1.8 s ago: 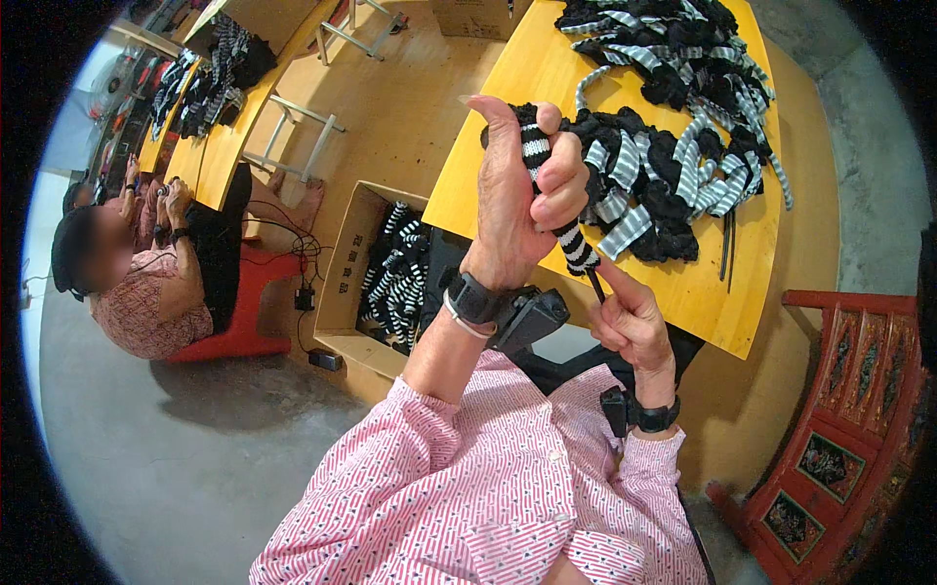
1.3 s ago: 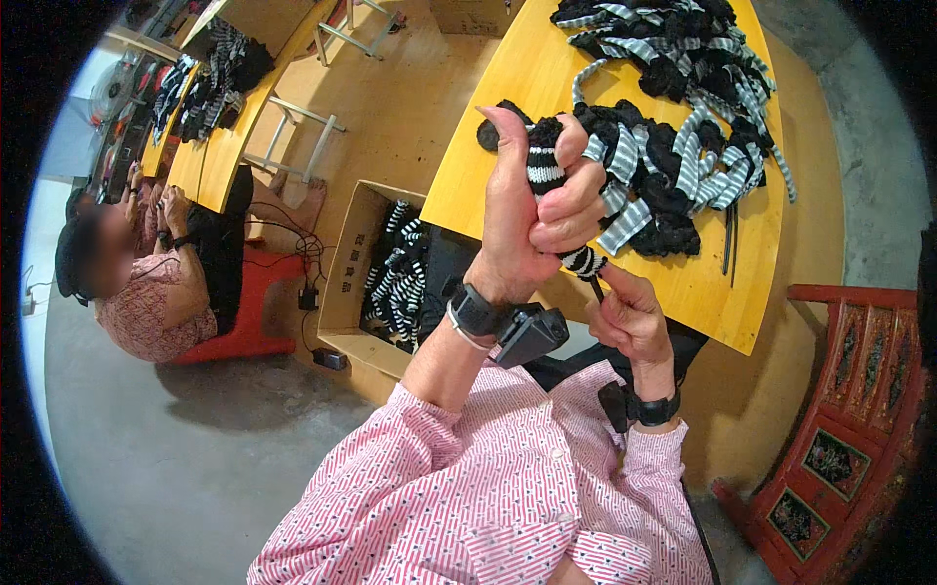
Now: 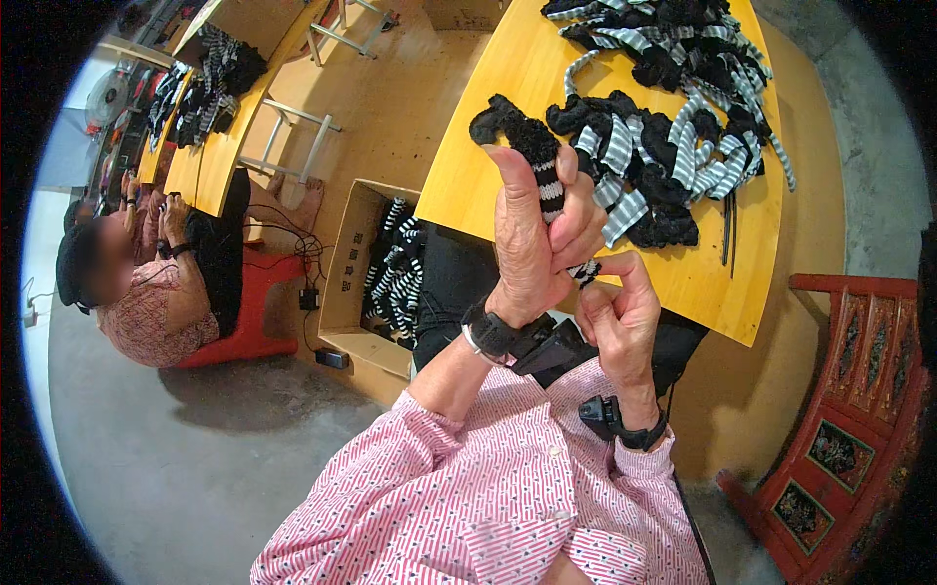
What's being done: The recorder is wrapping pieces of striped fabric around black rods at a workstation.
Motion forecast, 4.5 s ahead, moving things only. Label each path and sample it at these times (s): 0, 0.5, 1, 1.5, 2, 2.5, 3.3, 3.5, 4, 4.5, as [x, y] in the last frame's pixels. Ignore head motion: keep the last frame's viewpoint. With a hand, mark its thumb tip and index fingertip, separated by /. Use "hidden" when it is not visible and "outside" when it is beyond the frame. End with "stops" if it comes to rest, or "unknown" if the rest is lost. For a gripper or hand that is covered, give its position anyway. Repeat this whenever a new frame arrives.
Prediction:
black-and-white striped fabric piece with fuzzy black end: [549, 193] [537, 185] [544, 199] [517, 188] [514, 170] [513, 185] [535, 206] [526, 196] [521, 209] [530, 214]
left hand: [489, 153]/[573, 176] [479, 154]/[552, 186] [482, 159]/[561, 206] [451, 144]/[533, 185] [445, 131]/[528, 139] [446, 144]/[528, 158] [487, 170]/[555, 208] [455, 156]/[553, 178] [463, 124]/[522, 145] [500, 145]/[538, 174]
right hand: [584, 288]/[595, 277] [575, 262]/[590, 262] [579, 293]/[589, 270] [587, 305]/[582, 265] [593, 322]/[581, 280] [591, 320]/[578, 283] [579, 301]/[584, 290] [591, 303]/[586, 275] stops

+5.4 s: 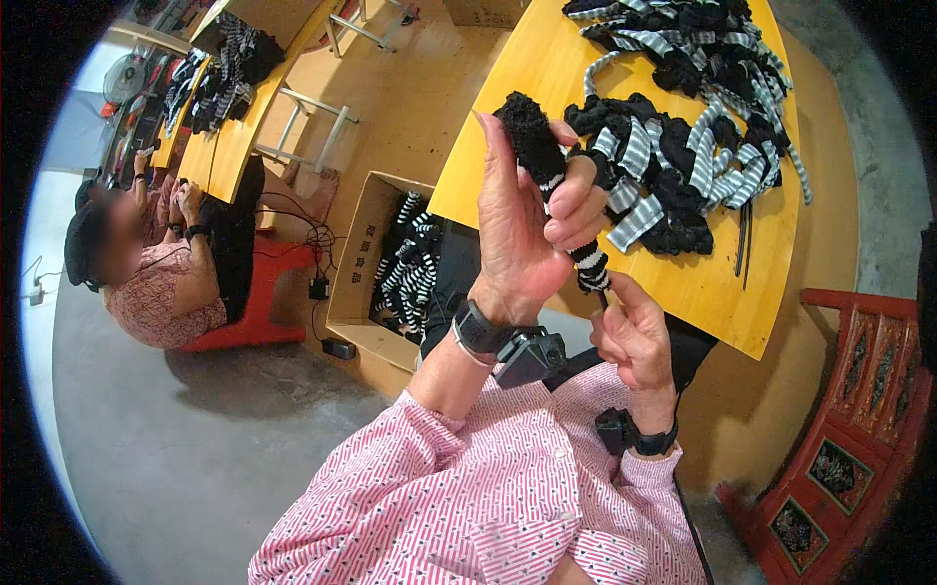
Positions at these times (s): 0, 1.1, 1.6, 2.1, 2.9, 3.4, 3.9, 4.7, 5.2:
black-and-white striped fabric piece with fuzzy black end: [550, 186] [551, 198] [540, 199] [558, 210] [578, 202] [562, 210] [558, 209] [581, 200] [590, 212]
left hand: [491, 125]/[574, 144] [545, 164]/[572, 174] [535, 158]/[558, 169] [564, 173]/[586, 197] [549, 142]/[620, 186] [547, 157]/[582, 173] [492, 133]/[571, 139] [552, 159]/[546, 148] [544, 154]/[537, 146]
right hand: [611, 310]/[600, 269] [593, 290]/[595, 274] [613, 317]/[597, 275] [606, 303]/[595, 282] [607, 288]/[604, 287] [612, 304]/[603, 261] [612, 305]/[594, 271] [619, 290]/[613, 251] [631, 295]/[621, 257]

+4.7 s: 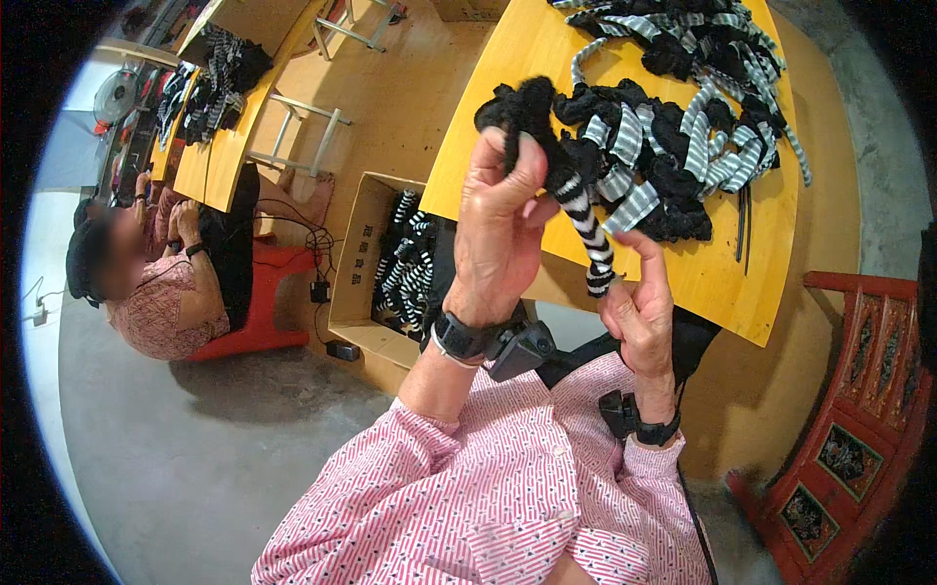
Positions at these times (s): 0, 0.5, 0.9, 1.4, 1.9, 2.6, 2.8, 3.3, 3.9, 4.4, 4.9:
black-and-white striped fabric piece with fuzzy black end: [568, 190] [577, 202] [617, 223] [596, 218] [602, 203] [597, 201] [607, 219] [601, 216] [585, 200] [569, 185] [560, 212]
left hand: [534, 151]/[527, 139] [525, 145]/[517, 138] [607, 222]/[588, 208] [555, 160]/[575, 145] [493, 135]/[544, 118] [557, 170]/[595, 197] [592, 209]/[599, 227] [586, 208]/[599, 234] [593, 204]/[621, 236] [585, 190]/[607, 199] [517, 151]/[565, 139]
right hand: [613, 281]/[606, 241] [625, 285]/[613, 247] [641, 275]/[635, 241] [634, 303]/[627, 249] [633, 311]/[625, 268] [616, 321]/[608, 281] [615, 326]/[607, 290] [610, 319]/[600, 292] [611, 318]/[609, 305] [608, 303]/[604, 286] [611, 294]/[623, 274]

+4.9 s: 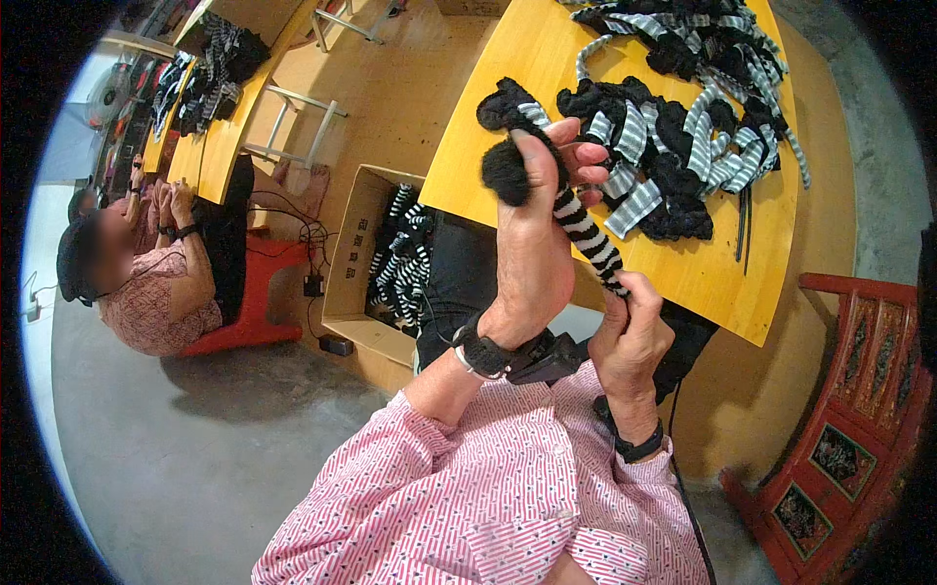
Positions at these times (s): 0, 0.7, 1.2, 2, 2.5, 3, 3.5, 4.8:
black-and-white striped fabric piece with fuzzy black end: [567, 208] [570, 209] [571, 219] [577, 197] [411, 184] hidden hidden hidden
thin black rod: hidden hidden hidden hidden [594, 251] [719, 249] [713, 249] [727, 223]
grey-and-white striped fabric piece with black end: [634, 208] [634, 208] [634, 208] [634, 208] [634, 208] [634, 208] [634, 208] [663, 288]
left hand: [527, 144]/[574, 134] [504, 144]/[572, 141] [522, 160]/[592, 151] [583, 182]/[608, 170] [382, 149]/[406, 141] [338, 224]/[349, 227] [607, 225]/[601, 214] [648, 242]/[654, 223]
right hand: [614, 292]/[627, 273] [616, 304]/[624, 269] [608, 314]/[607, 286] [611, 291]/[613, 266] [643, 312]/[629, 300] [699, 313]/[683, 322] [690, 297]/[675, 301] [698, 282]/[694, 259]

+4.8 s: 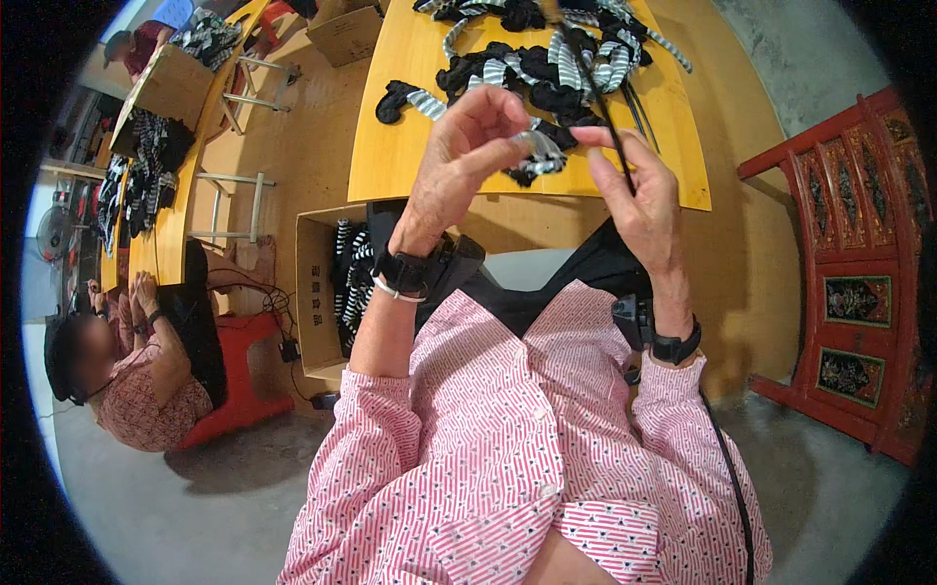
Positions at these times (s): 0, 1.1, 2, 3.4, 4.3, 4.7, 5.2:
thin black rod: [597, 99] [555, 139] [496, 142] [490, 124] [531, 106] [530, 106] [537, 103]
grey-and-white striped fabric piece with black end: [539, 154] [523, 190] [528, 198] [518, 189] [530, 176] [536, 204] [523, 171]
left hand: [524, 140]/[520, 121] [510, 190]/[495, 162] [527, 206]/[513, 184] [518, 190]/[514, 160] [531, 196]/[525, 172] [525, 206]/[533, 197] [513, 183]/[509, 182]
right hand: [598, 163]/[586, 146] [553, 188]/[551, 171] [540, 198]/[543, 186] [523, 186]/[541, 175] [532, 173]/[547, 177] [533, 179]/[544, 182] [531, 183]/[543, 183]

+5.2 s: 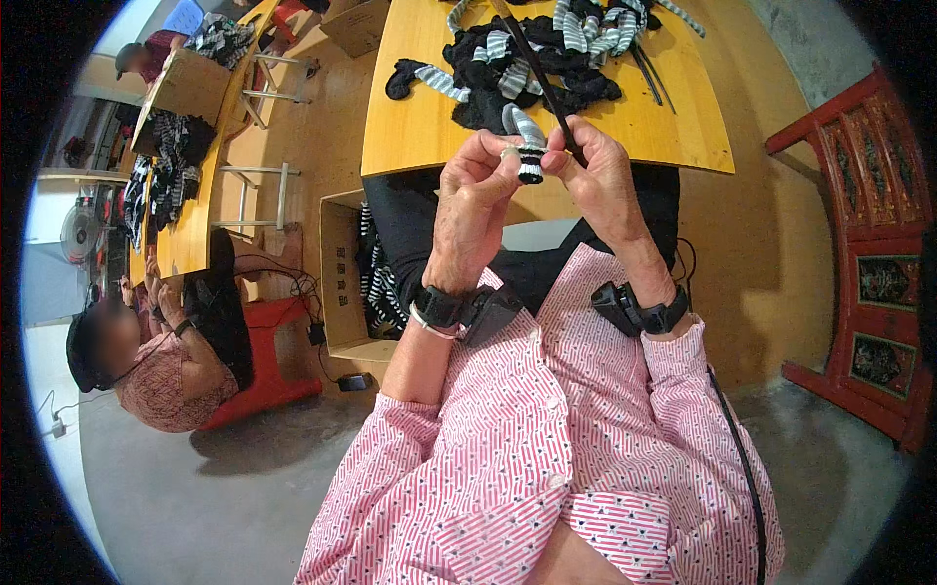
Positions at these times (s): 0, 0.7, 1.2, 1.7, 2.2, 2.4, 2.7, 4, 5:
thin black rod: [537, 70] [538, 65] [506, 82] [531, 78] [530, 84] [528, 82] [526, 81] [550, 64] [534, 63]
grey-and-white striped fabric piece with black end: [524, 140] [529, 146] [520, 177] [522, 150] [519, 154] [517, 152] [519, 155] [525, 158] [524, 162]
left hand: [516, 154]/[512, 153] [528, 163]/[530, 140] [529, 193]/[521, 162] [513, 159]/[517, 161] [510, 159]/[518, 159] [499, 155]/[506, 160] [492, 153]/[502, 152] [521, 170]/[506, 172] [518, 172]/[518, 150]

